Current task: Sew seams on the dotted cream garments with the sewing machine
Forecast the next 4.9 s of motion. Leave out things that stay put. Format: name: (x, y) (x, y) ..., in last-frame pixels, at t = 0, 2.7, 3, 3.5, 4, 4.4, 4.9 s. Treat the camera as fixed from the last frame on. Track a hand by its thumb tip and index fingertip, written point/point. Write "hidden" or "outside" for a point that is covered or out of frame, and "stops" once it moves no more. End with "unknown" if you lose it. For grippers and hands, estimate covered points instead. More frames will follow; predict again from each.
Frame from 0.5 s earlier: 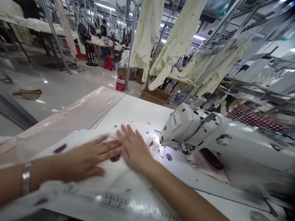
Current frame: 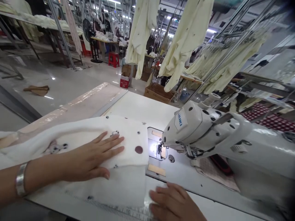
dotted cream garment: (106, 161) (127, 166) (148, 198) (148, 194) (149, 184) (148, 180) (149, 175)
left hand: (112, 174)/(127, 152) (161, 198)/(164, 195) (155, 173)/(159, 164) (157, 171)/(157, 164) (160, 163)/(158, 157) (159, 160)/(157, 144) (160, 158)/(158, 141)
right hand: (152, 209)/(149, 198) (167, 176)/(162, 160) (177, 163)/(171, 165) (162, 184)/(164, 161) (163, 175)/(163, 155) (164, 169)/(163, 150) (177, 153)/(170, 148)

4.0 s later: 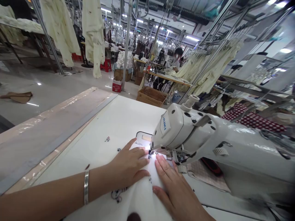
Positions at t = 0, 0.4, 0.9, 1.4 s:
dotted cream garment: (138, 198) (138, 192) (140, 186) (138, 192)
left hand: (150, 172)/(149, 164) (150, 168)/(148, 150) (150, 166)/(149, 146) (151, 168)/(149, 147)
right hand: (155, 185)/(154, 162) (155, 178)/(155, 156) (169, 159)/(163, 153) (162, 163)/(158, 154)

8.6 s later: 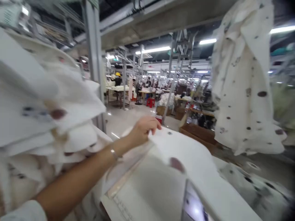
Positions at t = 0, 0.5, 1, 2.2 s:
dotted cream garment: (184, 163) (151, 197) (149, 220) outside
left hand: (150, 137)/(150, 140) outside/(181, 211) (165, 185)/(165, 178) (166, 202)/(149, 196)

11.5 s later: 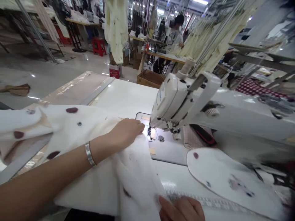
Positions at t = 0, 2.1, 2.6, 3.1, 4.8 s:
dotted cream garment: (104, 163) (94, 135) (99, 142) (99, 139) (95, 171)
left hand: (140, 131)/(138, 134) (145, 149)/(149, 137) (146, 164)/(148, 154) (142, 145)/(145, 136) unknown

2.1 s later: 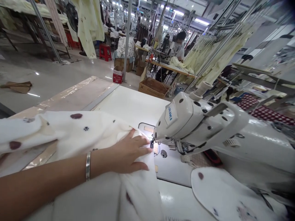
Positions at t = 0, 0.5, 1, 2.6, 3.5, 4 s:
dotted cream garment: (94, 147) (99, 155) (99, 152) (91, 191) outside outside
left hand: (148, 167)/(153, 153) (148, 185)/(150, 173) (145, 162)/(148, 151) unknown

